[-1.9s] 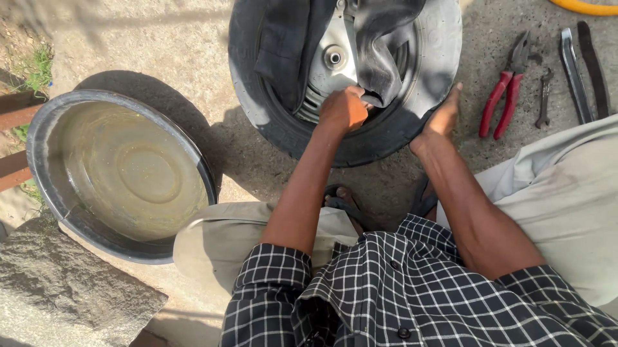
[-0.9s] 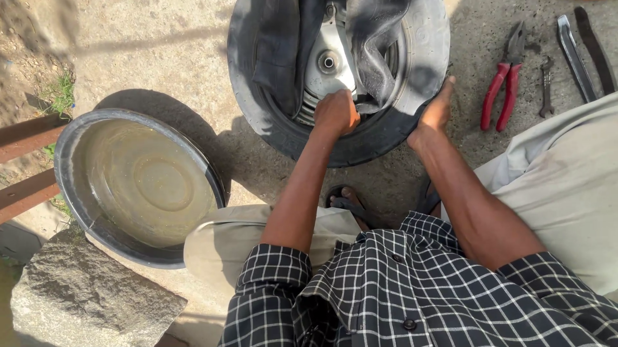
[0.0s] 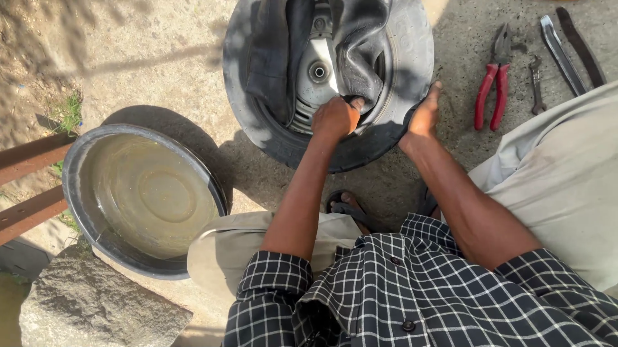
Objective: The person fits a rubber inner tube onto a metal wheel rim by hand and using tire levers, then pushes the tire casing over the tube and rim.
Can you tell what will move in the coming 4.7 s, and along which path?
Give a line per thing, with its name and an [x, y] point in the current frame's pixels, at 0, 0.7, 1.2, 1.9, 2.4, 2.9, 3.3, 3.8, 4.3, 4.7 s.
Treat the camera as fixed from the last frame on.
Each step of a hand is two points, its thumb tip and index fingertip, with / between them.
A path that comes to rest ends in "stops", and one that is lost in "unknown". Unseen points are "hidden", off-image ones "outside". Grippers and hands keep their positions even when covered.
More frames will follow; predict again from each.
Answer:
black scooter tire on metal rim: [328, 64] [324, 75] [319, 80] [316, 79] [321, 66] [330, 72] [327, 71] [325, 74] [325, 74] [317, 77]
left hand: [362, 100]/[344, 107] [383, 119]/[340, 106] [374, 81]/[345, 80] [361, 90]/[337, 78] [367, 106]/[334, 86] [365, 106]/[344, 94] [363, 116]/[341, 88] [360, 128]/[338, 99] [363, 122]/[342, 110] [363, 91]/[352, 81]
right hand: [442, 84]/[410, 87] [430, 88]/[404, 87] [423, 53]/[394, 59] [414, 59]/[395, 59] [426, 67]/[394, 67] [428, 66]/[405, 67] [426, 69]/[407, 77] [428, 68]/[409, 76] [426, 66]/[401, 67] [392, 64]/[416, 46]

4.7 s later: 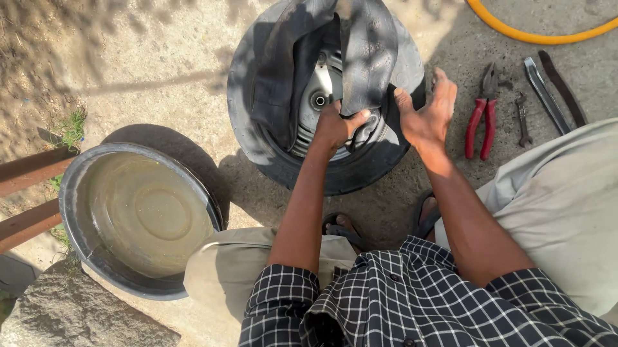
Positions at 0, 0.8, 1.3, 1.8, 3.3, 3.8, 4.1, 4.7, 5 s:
black rubber inner tube: [359, 60] [359, 65] [365, 68] [366, 68] [355, 66] [345, 76] [347, 68] stops
left hand: [369, 111]/[359, 100] [382, 123]/[363, 102] [387, 133]/[362, 101] [389, 115]/[351, 101] [378, 135]/[372, 113] [371, 126]/[352, 120] [382, 129]/[353, 118] [351, 95]/[359, 91] [357, 95]/[351, 98]
right hand: [400, 88]/[423, 74] [365, 100]/[367, 74] [386, 93]/[384, 73] [384, 90]/[374, 65] [428, 78]/[433, 82] [415, 81]/[439, 91] [417, 84]/[430, 91] [379, 57]/[385, 40] [411, 43]/[403, 43]

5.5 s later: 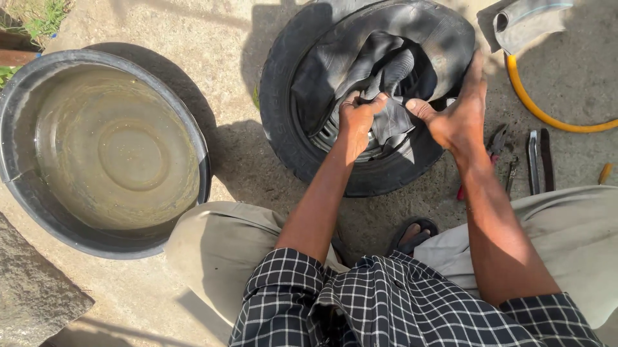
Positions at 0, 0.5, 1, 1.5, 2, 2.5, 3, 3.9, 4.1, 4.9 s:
black rubber inner tube: [391, 64] [398, 64] [388, 59] [387, 58] [378, 66] [377, 59] [384, 63] [377, 66] [376, 68] [381, 70]
left hand: [384, 96]/[377, 92] [395, 102]/[383, 89] [392, 97]/[383, 94] [404, 113]/[384, 95] [397, 110]/[361, 99] [404, 117]/[381, 93] [399, 125]/[392, 114] [392, 135]/[377, 127] [391, 138]/[377, 129] [388, 146]/[372, 134]
right hand: [414, 102]/[483, 53] [444, 101]/[483, 48] [415, 98]/[455, 58] [402, 81]/[457, 30] [443, 81]/[457, 61] [461, 84]/[457, 82] [465, 86]/[464, 93] [459, 83]/[463, 93] [454, 87]/[464, 99] [451, 90]/[461, 102]

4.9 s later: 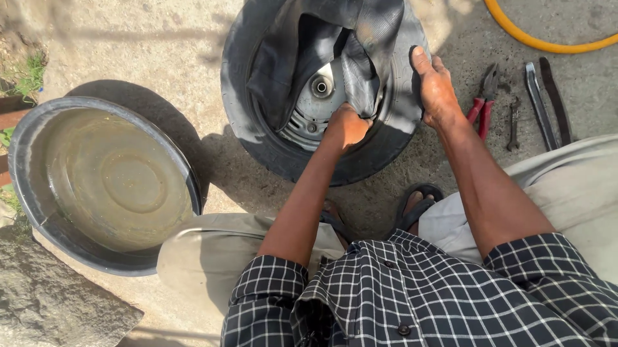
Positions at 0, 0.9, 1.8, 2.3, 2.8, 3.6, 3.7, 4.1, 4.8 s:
black scooter tire on metal rim: [325, 80] [330, 89] [334, 81] [348, 92] [350, 114] [342, 98] stops
black rubber inner tube: [348, 48] [345, 44] [343, 39] [357, 43] [344, 57] [346, 55] [345, 45] [338, 47] [334, 53]
left hand: [371, 124]/[354, 115] [384, 116]/[366, 118] [375, 104]/[358, 111] [401, 102]/[393, 106] [283, 78]/[276, 77] [318, 83]/[311, 67] [311, 86]/[303, 67] [284, 94]/[272, 72] [289, 121]/[281, 94]
right hand: [418, 54]/[436, 62] [401, 52]/[416, 50] [399, 27]/[413, 24] [403, 45]/[430, 14] [362, 88]/[401, 29] [373, 102]/[408, 39] [375, 96]/[404, 37] [388, 87]/[417, 25] [403, 76]/[420, 20]

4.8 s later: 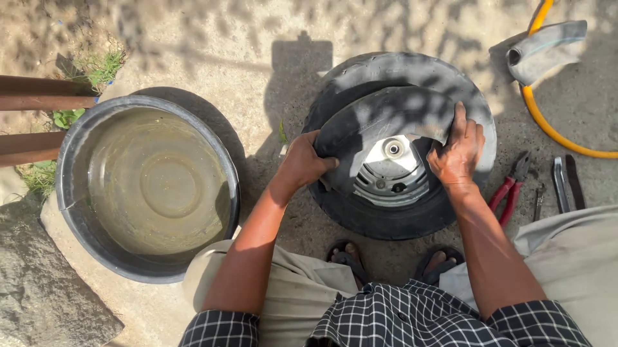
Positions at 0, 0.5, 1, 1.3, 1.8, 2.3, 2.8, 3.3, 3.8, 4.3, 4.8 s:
black scooter tire on metal rim: [399, 146] [399, 146] [399, 146] [399, 146] [399, 146] [417, 140] [414, 161] [415, 147] [399, 127] [401, 134] [398, 140]
black rubber inner tube: [384, 114] [386, 115] [385, 109] [381, 111] [386, 111] [398, 105] [404, 119] [400, 108] [386, 125] [391, 124] [380, 146]
left hand: [336, 161]/[333, 138] [351, 149]/[344, 128] [342, 132]/[337, 118] [341, 125]/[334, 111] [351, 129]/[345, 123] [355, 119]/[346, 95] [352, 121]/[350, 108] [357, 129]/[353, 114] [368, 126]/[354, 114] [367, 131]/[360, 112] [399, 169]/[398, 163]
right hand: [439, 144]/[462, 101] [405, 163]/[442, 116] [425, 161]/[480, 123] [419, 187]/[470, 142] [441, 176]/[469, 129] [534, 166]/[558, 141] outside/[547, 319] [496, 218]/[472, 229] [407, 170]/[439, 125] [424, 161]/[420, 122] [423, 166]/[437, 124]

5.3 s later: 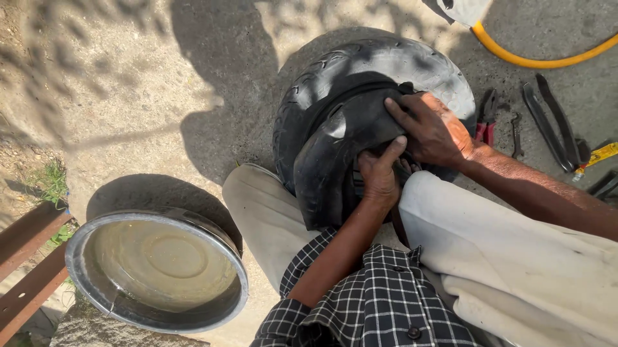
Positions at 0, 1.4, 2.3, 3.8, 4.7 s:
black scooter tire on metal rim: [375, 131] [378, 139] [370, 146] [386, 142] [361, 131]
black rubber inner tube: [346, 130] [339, 155] [341, 163] [363, 157] [337, 139]
left hand: [404, 141]/[389, 124] [394, 112]/[406, 118] [391, 111]/[413, 112] [400, 102]/[418, 96] [266, 131]/[258, 125]
right hand: [398, 134]/[388, 96] [433, 53]/[441, 62] [425, 52]/[425, 57] [381, 49]/[395, 56] [360, 159]/[384, 125]

